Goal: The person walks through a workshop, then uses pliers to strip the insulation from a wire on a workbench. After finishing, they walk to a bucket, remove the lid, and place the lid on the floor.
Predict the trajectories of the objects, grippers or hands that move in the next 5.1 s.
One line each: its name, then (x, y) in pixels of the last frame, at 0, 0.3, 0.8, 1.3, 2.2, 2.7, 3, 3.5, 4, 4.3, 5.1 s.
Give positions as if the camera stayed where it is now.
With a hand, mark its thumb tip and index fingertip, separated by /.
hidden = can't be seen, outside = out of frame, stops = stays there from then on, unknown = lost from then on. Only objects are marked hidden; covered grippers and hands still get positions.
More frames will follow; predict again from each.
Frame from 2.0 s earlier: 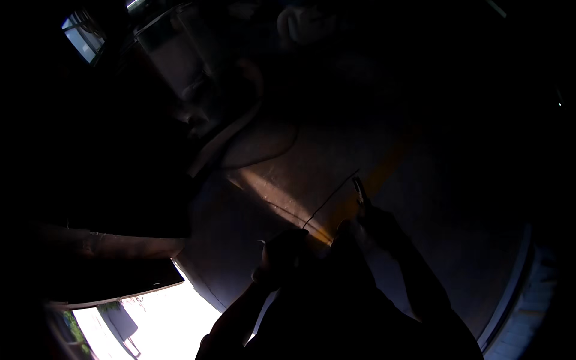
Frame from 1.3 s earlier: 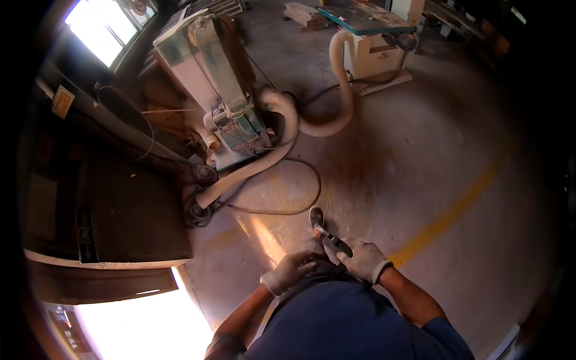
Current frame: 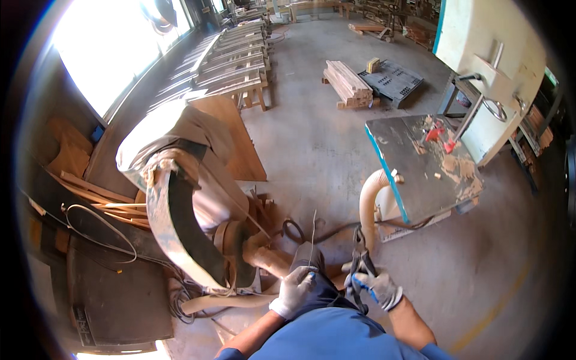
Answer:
pliers with dark handles: (360, 255) (355, 205) (329, 119) (322, 81) (358, 97) (336, 74) (330, 50) (327, 44) (324, 39) (316, 31) (310, 32)
thin metal wire: (313, 245) (333, 201) (301, 129) (305, 73) (305, 46) (299, 40) (296, 38) (296, 27) (298, 23) (295, 22) (286, 17)
left hand: (313, 276)/(317, 271) (330, 217)/(333, 218) (301, 132)/(304, 134) (302, 79)/(305, 81) (301, 50)/(303, 50) (295, 39)/(297, 41) (293, 38)/(294, 39) (294, 28)/(295, 28) (294, 23)/(295, 24) (294, 22)/(294, 23) (286, 17)/(286, 18)
right hand: (356, 276)/(348, 268) (352, 222)/(347, 223) (326, 126)/(324, 131) (323, 83)/(323, 89) (349, 98)/(353, 103) (336, 73)/(339, 76) (329, 52)/(331, 53) (324, 54)/(325, 56) (322, 39)/(323, 41) (315, 33)/(316, 34) (309, 32)/(312, 33)

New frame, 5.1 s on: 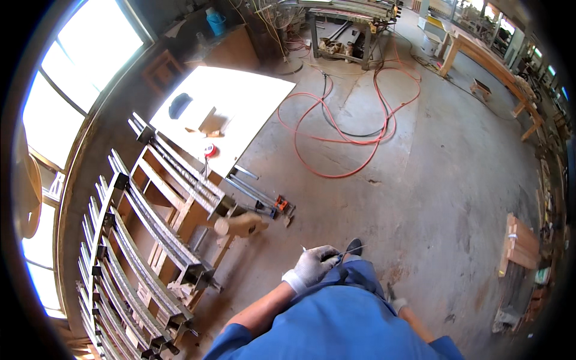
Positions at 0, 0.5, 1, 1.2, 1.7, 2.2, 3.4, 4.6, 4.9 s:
pliers with dark handles: (391, 293) (405, 161) (373, 120) (361, 107) (336, 82) (293, 69) (218, 61) (208, 60) (205, 59)
thin metal wire: (342, 254) (348, 172) (329, 105) (324, 90) (305, 65) (273, 52) (217, 55) (215, 63) (213, 64)
left hand: (337, 262)/(338, 258) (345, 176)/(345, 175) (326, 106)/(328, 108) (320, 94)/(320, 95) (304, 68)/(303, 69) (273, 53)/(273, 55) (218, 55)/(218, 56) (215, 64)/(217, 65) (214, 64)/(215, 65)
right hand: (384, 300)/(387, 305) (400, 169)/(402, 174) (396, 174)/(403, 180) (387, 143)/(394, 147) (340, 87)/(344, 89) (298, 70)/(302, 72) (220, 62)/(222, 63) (212, 60)/(212, 60) (208, 62)/(210, 61)

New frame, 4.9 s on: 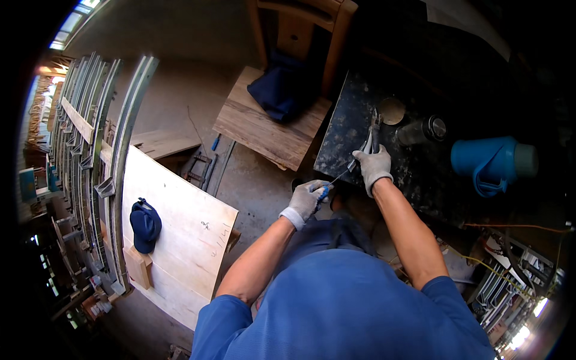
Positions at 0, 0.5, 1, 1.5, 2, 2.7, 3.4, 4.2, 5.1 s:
pliers with dark handles: (373, 135) (371, 134) (367, 182) (365, 179) (361, 179) (360, 174) (356, 183) (356, 184) (348, 188)
thin metal wire: (336, 180) (335, 178) (332, 178) (333, 176) (332, 177) (313, 213) (330, 168) stops
long-handled metal ladle: (381, 121) (381, 121) (381, 121) (381, 121) (381, 121) (357, 125) (361, 129) (365, 139) (363, 137)
left hand: (326, 189)/(331, 186) (329, 183)/(334, 184) (327, 184)/(333, 185) (328, 180)/(334, 182) (334, 175)/(337, 178) (336, 167)/(340, 174) (331, 167)/(329, 164) (328, 171)/(329, 169) (326, 171)/(327, 170)
right hand: (354, 153)/(365, 150) (352, 153)/(361, 151) (367, 194)/(367, 194) (372, 196)/(375, 178) (366, 202)/(373, 189) (376, 192)/(379, 167) (367, 200)/(355, 201) (371, 202)/(351, 204) (352, 200)/(345, 209)

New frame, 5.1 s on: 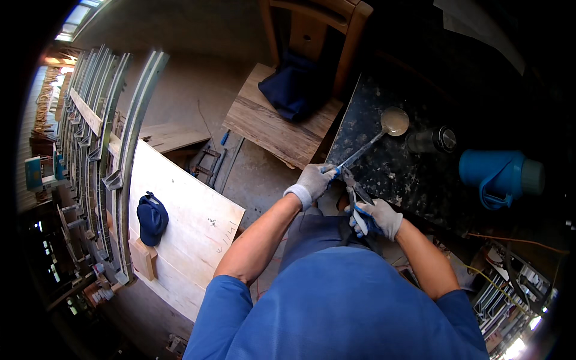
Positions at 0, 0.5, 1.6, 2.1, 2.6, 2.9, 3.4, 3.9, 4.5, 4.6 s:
thin metal wire: (335, 175) (318, 208) (320, 194) (320, 192) (328, 174) (327, 177) stops
left hand: (334, 174)/(335, 172) (341, 174)/(342, 167) (333, 177)/(336, 186) (333, 177)/(334, 186) (334, 179)/(332, 178) (327, 180)/(328, 171) (327, 179)/(333, 175) stops
right hand: (358, 204)/(350, 212) (356, 198)/(357, 193) (352, 214)/(350, 206) (356, 212)/(355, 205) (352, 211)/(356, 208) (355, 210)/(359, 206) (357, 211)/(358, 206) (359, 208)/(359, 202) (356, 208)/(358, 208) (355, 208)/(358, 208)

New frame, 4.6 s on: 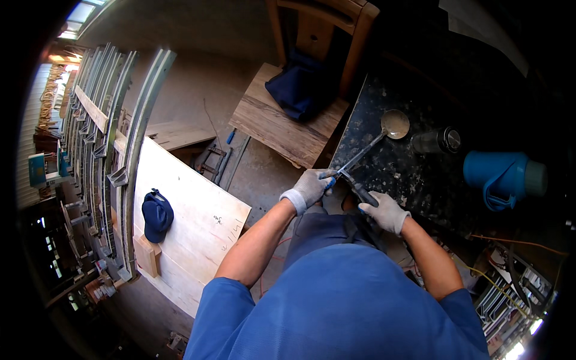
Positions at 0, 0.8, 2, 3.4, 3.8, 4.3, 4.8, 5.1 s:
pliers with dark handles: (358, 188) (349, 189) (263, 206) (243, 240) (242, 243) (245, 235) (258, 238) (242, 230)
thin metal wire: (332, 178) (328, 179) (230, 233) (236, 238) (239, 237) (240, 238) (224, 242) (213, 247)
long-handled metal ladle: (372, 144) (367, 146) (236, 189) (241, 201) (241, 201) (244, 198) (231, 206) (222, 220)
left hand: (333, 181)/(337, 176) (330, 180)/(330, 180) (233, 233)/(240, 234) (231, 243)/(235, 243) (235, 242)/(238, 242) (237, 242)/(240, 242) (224, 248)/(226, 246) (216, 255)/(214, 251)
right hand: (360, 207)/(363, 208) (355, 208)/(357, 201) (269, 220)/(275, 221) (251, 250)/(250, 241) (252, 251)/(245, 241) (256, 245)/(254, 237) (268, 256)/(270, 245) (255, 243)/(250, 226)

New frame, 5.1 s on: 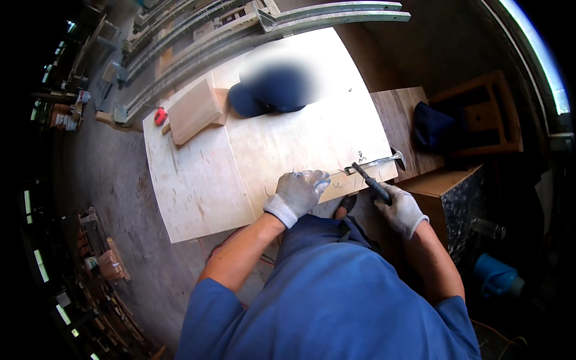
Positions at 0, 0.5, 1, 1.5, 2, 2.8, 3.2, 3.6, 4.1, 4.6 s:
pliers with dark handles: (372, 184) (372, 150) (372, 152) (360, 150) (364, 162) (371, 160) (375, 160) (389, 165) (390, 168) (389, 172)
thin metal wire: (329, 175) (336, 160) (337, 149) (328, 142) (333, 143) (333, 96) (342, 101) (379, 107) (385, 113) (386, 113)
long-handled metal ladle: (380, 162) (368, 164) (373, 166) (356, 164) (356, 185) (360, 176) (354, 182) (344, 194) (349, 182) (351, 180)
left hand: (327, 185)/(322, 178) (332, 166)/(331, 158) (334, 153)/(336, 146) (330, 147)/(331, 143) (331, 144)/(332, 140) (346, 131)/(336, 112) (367, 150)/(366, 132) (379, 148)/(377, 138) (378, 150)/(380, 142) (376, 146)/(381, 150)
right hand: (379, 203)/(380, 186) (376, 176)/(377, 158) (378, 181)/(378, 163) (356, 174)/(362, 163) (370, 186)/(368, 173) (367, 184)/(371, 180) (371, 181)/(377, 175) (385, 186)/(390, 181) (385, 185)/(392, 178) (381, 189)/(388, 185)

